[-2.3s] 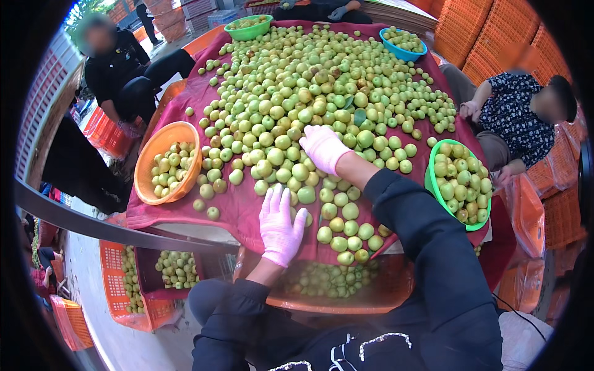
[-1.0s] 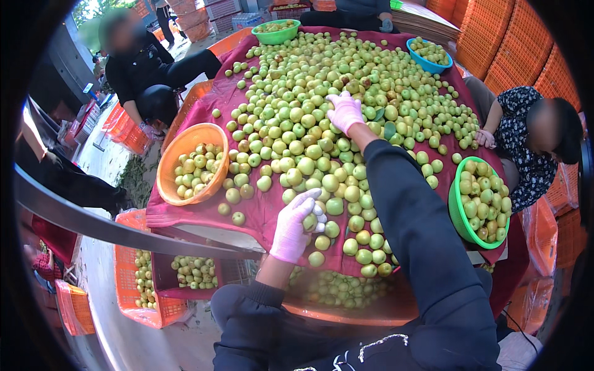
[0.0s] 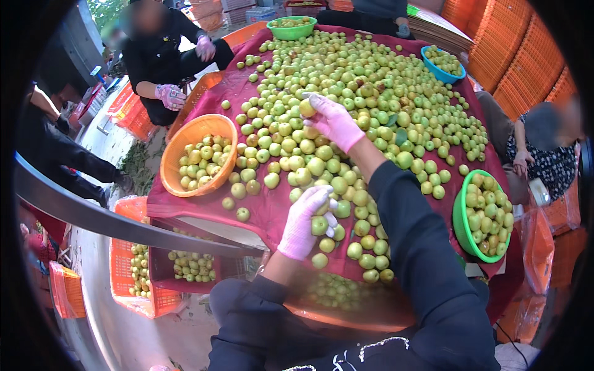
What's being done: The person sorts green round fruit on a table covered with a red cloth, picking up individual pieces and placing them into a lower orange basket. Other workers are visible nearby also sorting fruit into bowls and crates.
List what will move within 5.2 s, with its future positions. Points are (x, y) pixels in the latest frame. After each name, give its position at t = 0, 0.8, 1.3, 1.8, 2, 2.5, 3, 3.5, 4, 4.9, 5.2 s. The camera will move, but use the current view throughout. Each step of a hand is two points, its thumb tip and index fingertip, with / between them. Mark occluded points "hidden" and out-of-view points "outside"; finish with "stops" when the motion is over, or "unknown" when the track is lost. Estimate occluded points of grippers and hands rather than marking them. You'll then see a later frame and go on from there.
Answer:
green round fruit: (318, 225) (184, 304) hidden hidden hidden hidden hidden hidden hidden hidden hidden
yellow-green round fruit: (307, 108) (372, 258) (342, 270) (326, 235) (315, 250) (327, 243) (321, 236) (324, 242) (281, 287) hidden hidden
yellow-green round fruit: hidden hidden hidden hidden hidden (401, 117) (325, 216) (327, 220) (279, 264) hidden hidden
green round fruit: hidden hidden hidden hidden hidden hidden hidden hidden (372, 226) (178, 264) hidden
left hand: (319, 193)/(329, 191) (164, 279)/(177, 273) (233, 286)/(258, 272) (331, 217)/(339, 215) (325, 229)/(333, 227) (335, 215)/(345, 213) (315, 199)/(334, 201) (323, 201)/(335, 211) (263, 244)/(290, 250) (266, 319)/(279, 325) (323, 326)/(314, 320)
right hand: (312, 102)/(302, 100) (375, 236)/(365, 249) (342, 269)/(335, 253) (348, 211)/(349, 189) (365, 178)/(363, 169) (391, 122)/(401, 112) (317, 169)/(311, 165) (282, 136)/(284, 130) (378, 214)/(364, 209) (191, 284)/(187, 246) (292, 298)/(280, 285)

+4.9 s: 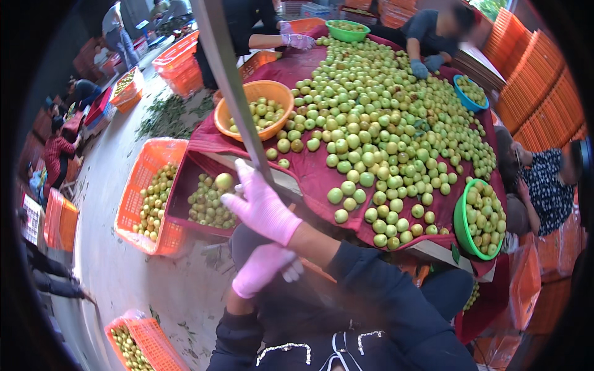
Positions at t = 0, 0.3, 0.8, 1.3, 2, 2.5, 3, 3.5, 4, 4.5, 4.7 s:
yellowish blemished round fruit: hidden hidden (347, 142) (352, 142) (341, 162) (415, 187) hidden hidden hidden hidden hidden
left hand: (286, 250)/(295, 261) (332, 271)/(323, 268) (342, 151)/(348, 137) (359, 155)/(355, 132) (334, 156)/(346, 147) (423, 191)/(421, 178) (477, 189)/(478, 175) (442, 158)/(436, 159) (361, 209)/(365, 186) (331, 158)/(341, 143) (333, 154)/(346, 142)
right hand: (229, 202)/(237, 168) (315, 234)/(306, 220) (364, 253)/(364, 231) (371, 235)/(372, 218) (375, 224)/(378, 208) (364, 220)/(367, 208) (361, 219)/(349, 208) (366, 226)/(367, 212) (368, 228)/(375, 209) stops

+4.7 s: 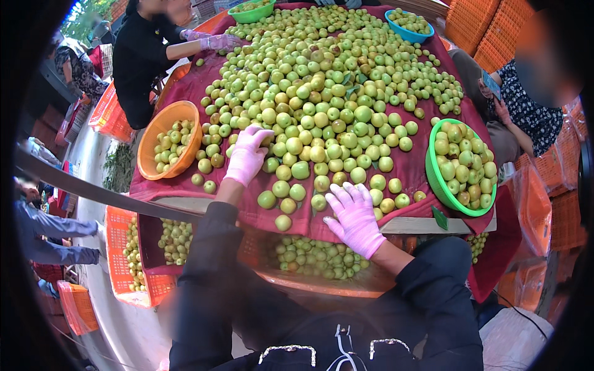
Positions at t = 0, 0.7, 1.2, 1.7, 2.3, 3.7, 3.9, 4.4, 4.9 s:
brown-patched green fruit: hidden (271, 150) (280, 155) (262, 171) (260, 173) (269, 174) (277, 174) (275, 177) (265, 173)
light green round fruit: hidden (319, 147) (314, 143) (325, 138) (299, 136) (300, 129) (287, 139) (280, 151) hidden
left hand: (264, 150)/(271, 132) (274, 158)/(274, 143) (265, 146)/(286, 146) (255, 149)/(268, 155) (256, 147)/(263, 147) (267, 145)/(274, 141) (270, 141)/(283, 137) (268, 142)/(282, 143) (262, 141)/(269, 141)
right hand: (327, 220)/(331, 196) (318, 157)/(315, 134) (332, 135)/(307, 141) (331, 130)/(324, 129) (306, 144)/(298, 126) (297, 125)/(297, 125) (292, 127)/(284, 142) (284, 139)/(281, 158) (285, 131)/(287, 113)

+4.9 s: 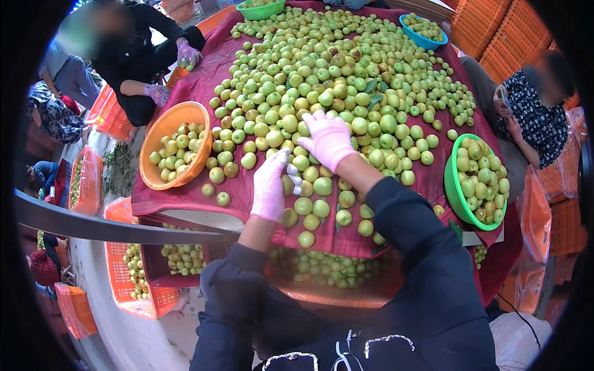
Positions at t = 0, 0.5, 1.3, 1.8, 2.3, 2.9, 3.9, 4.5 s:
brown-patched green fruit: (287, 185) (292, 185) (292, 200) (299, 204) (285, 191) (295, 195) stops
pale green round fruit: (305, 128) (300, 148) hidden hidden hidden hidden hidden hidden
yellowish round fruit: hidden hidden hidden hidden (273, 132) (301, 157) stops
left hand: (285, 151)/(291, 151) (285, 153)/(298, 152) (300, 167)/(305, 166) (309, 172)/(312, 175) (282, 158)/(290, 156) (284, 150)/(307, 157) stops
right hand: (306, 139)/(309, 120) (302, 160)/(300, 118) (275, 147)/(277, 131) (267, 143)/(268, 135) (268, 148)/(267, 124) (296, 173)/(294, 140) (312, 162)/(299, 148) (305, 175)/(299, 145)

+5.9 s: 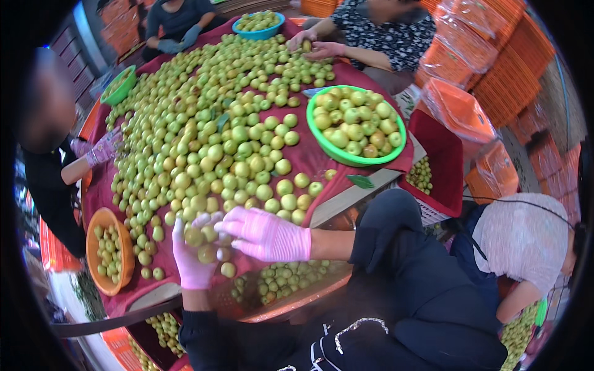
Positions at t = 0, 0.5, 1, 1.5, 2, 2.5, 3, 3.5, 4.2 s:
brown-patched green fruit: (207, 253) (298, 173) (293, 196) (301, 180) (323, 179) hidden hidden hidden hidden
yellowish round fruit: (194, 237) (291, 157) (281, 185) (289, 169) hidden hidden hidden hidden hidden
yellow-green round fruit: hidden hidden hidden hidden (359, 177) (355, 180) (350, 180) (346, 176) (340, 169)
left hand: (176, 218)/(206, 213) (285, 141)/(290, 138) (271, 168)/(283, 166) (281, 153)/(289, 157) (300, 151)/(312, 150) (297, 182)/(306, 161) (291, 163)/(301, 160) (290, 160)/(304, 158) (281, 157)/(294, 158)
right hand: (239, 243)/(222, 228) (300, 246)/(279, 234) (329, 204)/(320, 194) (319, 190)/(319, 176) (356, 191)/(348, 175) (358, 172)/(345, 184) (347, 191)/(343, 175) (345, 188)/(339, 170) (332, 229)/(324, 217)

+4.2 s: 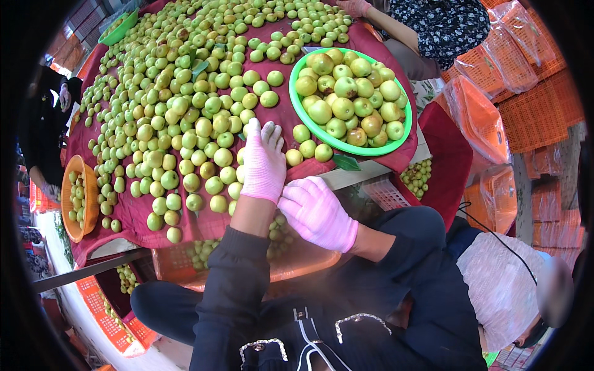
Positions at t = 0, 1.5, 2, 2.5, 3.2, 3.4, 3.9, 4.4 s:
small yellow fruit: hidden hidden (320, 165) (304, 184) (292, 205) (290, 205) (289, 204) (287, 209)
yellow-green round fruit: hidden (265, 152) (265, 152) hidden hidden hidden (264, 131) (295, 145)
left hand: (251, 119)/(272, 122) (271, 173)/(273, 140) (270, 162)/(275, 138) (298, 152)/(303, 128) (268, 171)/(274, 152) (279, 174)/(281, 153) (254, 125)/(274, 136) (307, 161)/(296, 149)
right hand: (289, 217)/(281, 202) (317, 166)/(327, 158) (310, 170)/(322, 152) (298, 192)/(300, 170) (289, 212)/(284, 190) (286, 213)/(283, 191) (286, 214)/(282, 190) (284, 216)/(283, 196)

